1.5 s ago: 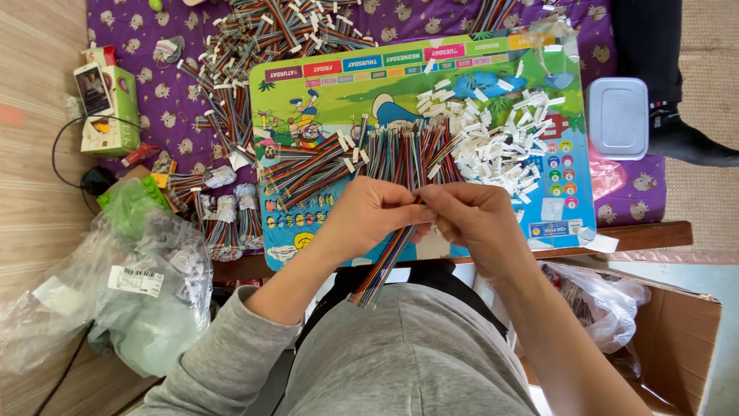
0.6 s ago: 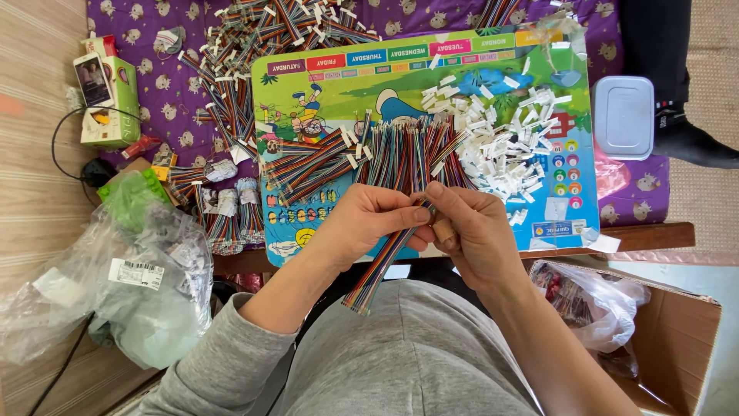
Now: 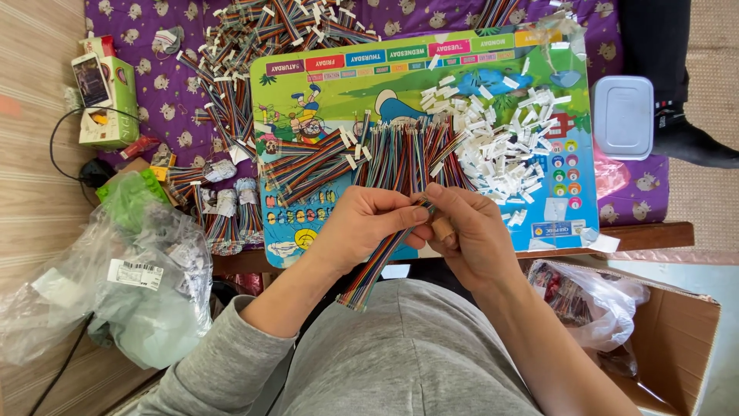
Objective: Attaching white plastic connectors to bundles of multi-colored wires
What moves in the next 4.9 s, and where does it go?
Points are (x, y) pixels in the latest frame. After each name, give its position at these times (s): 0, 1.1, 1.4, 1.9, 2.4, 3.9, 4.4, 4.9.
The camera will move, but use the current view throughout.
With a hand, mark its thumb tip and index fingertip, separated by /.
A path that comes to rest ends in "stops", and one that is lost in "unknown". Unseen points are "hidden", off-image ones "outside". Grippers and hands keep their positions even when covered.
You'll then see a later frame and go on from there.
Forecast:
multi-colored wire bundle: (381, 255) (360, 269) (356, 271) (348, 264) (347, 264) (344, 267) (346, 270) (370, 258)
white plastic connector: hidden (422, 217) (421, 241) (421, 250) (423, 249) (418, 256) (414, 245) (412, 241)
left hand: (425, 212)/(425, 220) (412, 245)/(414, 247) (413, 252)/(414, 255) (408, 263)/(407, 267) (406, 260)/(406, 267) (402, 264)/(409, 267) (402, 256)/(406, 263) (401, 250)/(399, 267)
right hand: (429, 183)/(427, 208) (429, 227)/(421, 200) (418, 246)/(409, 230) (431, 251)/(422, 239) (434, 250)/(423, 237) (420, 257)/(413, 246) (412, 248)/(411, 240) (410, 241)/(410, 233)

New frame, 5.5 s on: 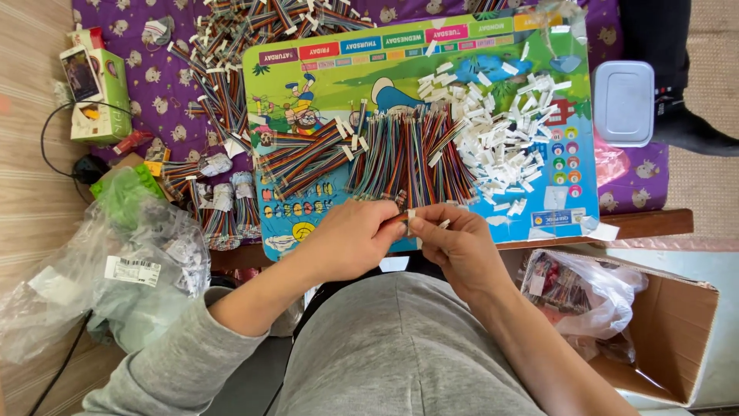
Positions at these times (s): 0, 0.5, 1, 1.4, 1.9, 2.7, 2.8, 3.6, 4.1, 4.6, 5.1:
multi-colored wire bundle: (390, 221) (290, 159) stops
multi-colored wire bundle: hidden hidden (419, 166) (392, 170) (389, 250) (394, 257) (391, 255) (361, 261) (347, 250) (345, 242) (343, 242)
white plastic connector: (412, 220) (328, 144) stops
left hand: (402, 225)/(386, 242) (406, 226)/(414, 190) (419, 213)/(411, 181) (414, 189)/(422, 187) (429, 205)/(429, 208) (432, 217)/(434, 220) (431, 217)/(431, 219) (416, 243)/(418, 245) (407, 242)/(408, 246) stops
right hand: (409, 220)/(410, 216) (450, 192)/(452, 198) (429, 204)/(422, 204) (413, 233)/(407, 238) (426, 178)/(415, 190) (440, 183)/(419, 189) (432, 192)/(419, 192) (426, 230)/(414, 215) (434, 227)/(420, 217) (434, 232)/(421, 216) (427, 232)/(417, 217)

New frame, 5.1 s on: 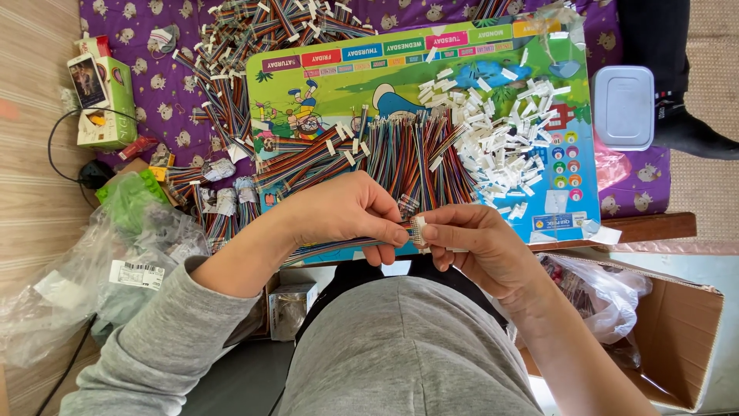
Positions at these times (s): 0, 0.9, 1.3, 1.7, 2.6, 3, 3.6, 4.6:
multi-colored wire bundle: (344, 245) (395, 243) (387, 229) (363, 210) (301, 163) stops
multi-colored wire bundle: hidden hidden hidden hidden (412, 156) (402, 177) (387, 238) (348, 247)
white plastic connector: (420, 231) (413, 239) (410, 229) (382, 200) (309, 124) stops
left hand: (405, 241)/(408, 246) (394, 247)/(396, 265) (399, 240)/(393, 263) (325, 157)/(335, 160) (416, 194)/(411, 195) (424, 189)/(430, 191) (428, 201)/(428, 204) (410, 210)/(415, 212)
right hand: (427, 235)/(417, 221) (412, 244)/(412, 233) (409, 233)/(410, 228) (444, 207)/(444, 210) (427, 218)/(420, 229) (415, 233)/(405, 237) (429, 166)/(420, 190) (440, 207)/(423, 186)

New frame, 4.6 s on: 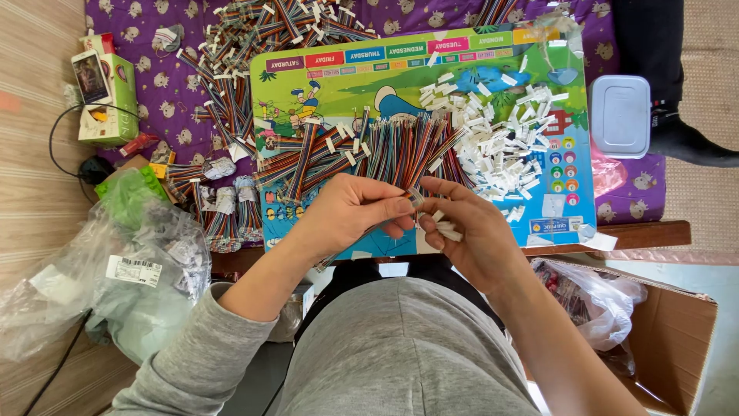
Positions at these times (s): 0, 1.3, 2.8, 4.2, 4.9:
multi-colored wire bundle: (349, 243) (349, 245) (341, 247) (380, 238) (384, 222)
white plastic connector: (418, 202) (422, 230) (416, 233) (406, 229) (415, 222)
left hand: (411, 206)/(415, 209) (406, 240)/(408, 244) (400, 243)/(404, 250) (397, 231)/(391, 255) (393, 230)/(380, 243)
right hand: (439, 206)/(424, 185) (430, 234)/(421, 221) (422, 234)/(414, 224) (411, 230)/(406, 226) (416, 225)/(412, 218)

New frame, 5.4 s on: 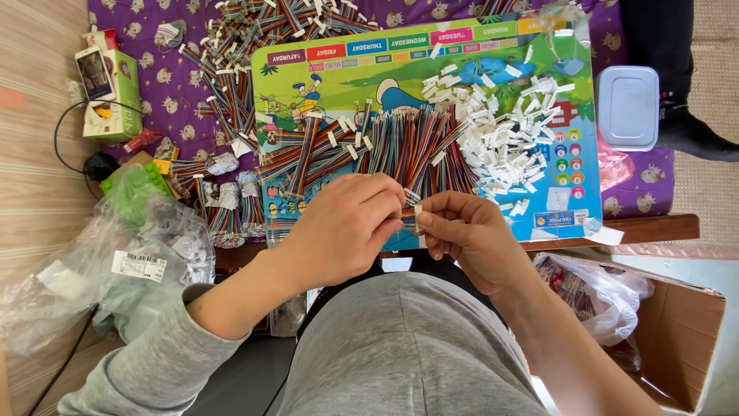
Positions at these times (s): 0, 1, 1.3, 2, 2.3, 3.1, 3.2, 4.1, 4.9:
multi-colored wire bundle: (346, 229) (343, 218) (344, 215) (341, 215) (339, 221) (360, 219) (360, 220) (372, 228) (429, 220)
white plastic connector: (419, 223) (418, 224) (418, 223) (425, 214) (424, 216) (434, 221) (436, 222) (434, 211) (436, 211)
left hand: (401, 217)/(390, 223) (406, 227)/(393, 230) (405, 220)/(392, 220) (409, 216)/(397, 218) (411, 212)/(398, 211) (406, 217)/(401, 220) (411, 216)/(405, 222) (421, 217)/(415, 220) (428, 213)/(425, 206)
right hand: (421, 220)/(416, 215) (420, 220)/(412, 216) (420, 219)/(413, 215) (431, 217)/(419, 209) (432, 219)/(422, 210) (436, 216)/(431, 211) (439, 216)/(435, 214) (446, 210)/(436, 193) (448, 206)/(435, 189)

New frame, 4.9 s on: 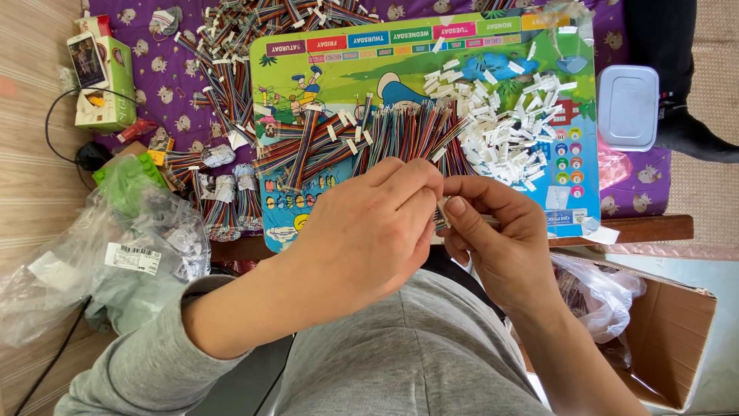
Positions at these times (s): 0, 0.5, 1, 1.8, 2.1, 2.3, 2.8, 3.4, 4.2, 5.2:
multi-colored wire bundle: hidden hidden hidden (395, 196) (309, 156) (313, 145) (323, 131) stops
multi-colored wire bundle: hidden hidden hidden hidden hidden hidden (417, 165) (417, 163) (399, 139) (392, 157)
white plastic connector: (442, 210) (440, 205) (440, 214) (426, 199) (362, 138) (342, 115) (348, 111) stops
left hand: (433, 211)/(430, 204) (436, 211)/(430, 208) (434, 212)/(436, 205) (414, 217)/(417, 225) (356, 162)/(357, 163) (351, 139)/(346, 128) (402, 186)/(395, 200) (397, 182)/(385, 199) (427, 190)/(433, 179) (396, 129)/(410, 136)
right hand: (452, 205)/(440, 188) (446, 203)/(433, 192) (443, 200)/(427, 193) (434, 198)/(424, 185) (445, 182)/(441, 175) (428, 192)/(427, 189) (414, 193)/(407, 198) (416, 184)/(415, 191) (416, 214)/(414, 223) (415, 224)/(418, 241)

